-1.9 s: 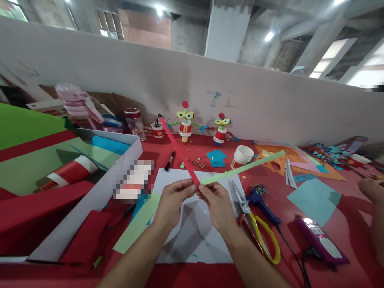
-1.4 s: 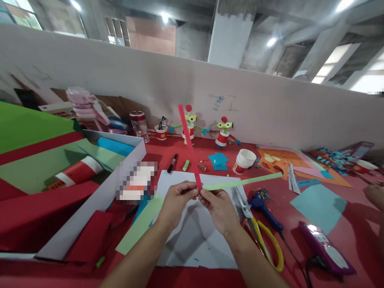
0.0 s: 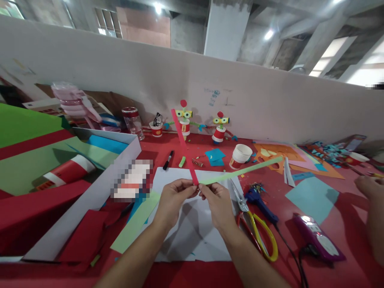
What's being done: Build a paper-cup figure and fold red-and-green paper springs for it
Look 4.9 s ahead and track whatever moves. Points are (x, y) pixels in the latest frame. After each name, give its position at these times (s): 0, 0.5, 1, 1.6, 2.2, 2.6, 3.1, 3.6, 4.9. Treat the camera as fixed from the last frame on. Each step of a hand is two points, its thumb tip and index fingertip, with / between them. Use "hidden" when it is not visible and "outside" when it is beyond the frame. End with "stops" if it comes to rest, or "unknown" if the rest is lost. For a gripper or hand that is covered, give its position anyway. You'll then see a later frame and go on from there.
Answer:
right hand: (199, 184)/(200, 191) (197, 185)/(197, 187) (198, 187)/(199, 189) (200, 188)/(200, 183) (201, 189)/(201, 186) (200, 187)/(198, 181) (199, 184)/(197, 186) (195, 190)/(195, 183) (202, 183)/(200, 185)

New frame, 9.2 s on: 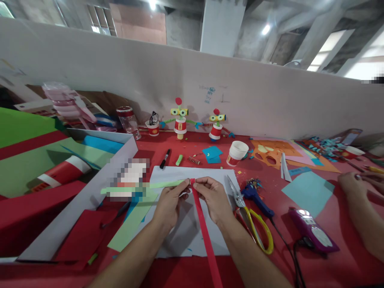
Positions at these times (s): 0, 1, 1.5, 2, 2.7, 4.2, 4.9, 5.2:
left hand: (191, 179)/(190, 182) (193, 183)/(190, 192) (194, 187)/(193, 191) (197, 184)/(197, 183) (191, 178)/(192, 182) (192, 181)/(189, 183) (190, 182)/(188, 189) (194, 181)/(192, 185)
right hand: (193, 184)/(195, 182) (197, 182)/(196, 185) (198, 184)/(197, 186) (200, 178)/(199, 177) (196, 182)/(197, 181) (193, 184)/(195, 185) (191, 186)/(192, 189) (194, 183)/(195, 185)

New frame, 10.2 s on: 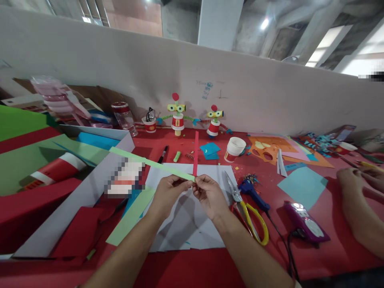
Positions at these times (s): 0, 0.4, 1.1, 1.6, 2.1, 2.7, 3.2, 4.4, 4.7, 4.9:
left hand: (193, 182)/(192, 182) (192, 182)/(192, 183) (191, 183)/(194, 182) (193, 182)/(194, 184) (193, 177)/(193, 181) (193, 178)/(194, 180) (197, 185)/(197, 187) (189, 177)/(187, 175) stops
right hand: (195, 178)/(197, 182) (194, 177)/(196, 185) (194, 179)/(197, 186) (195, 179)/(196, 187) (194, 178)/(196, 185) (193, 179)/(195, 184) (217, 165)/(215, 168) (191, 180)/(192, 174) (191, 178)/(190, 177) (191, 179)/(190, 179)

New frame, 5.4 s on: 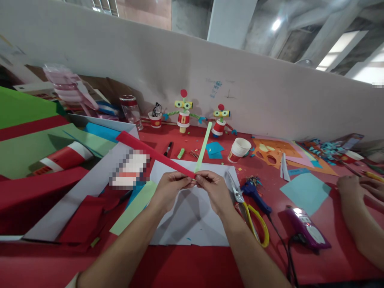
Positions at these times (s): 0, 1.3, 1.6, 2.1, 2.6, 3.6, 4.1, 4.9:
left hand: (196, 179)/(194, 180) (195, 175)/(193, 175) (196, 174)/(195, 172) (194, 174)/(193, 175) (194, 175)/(192, 174) (193, 177)/(192, 177) (195, 178)/(192, 176) (193, 174)/(188, 168)

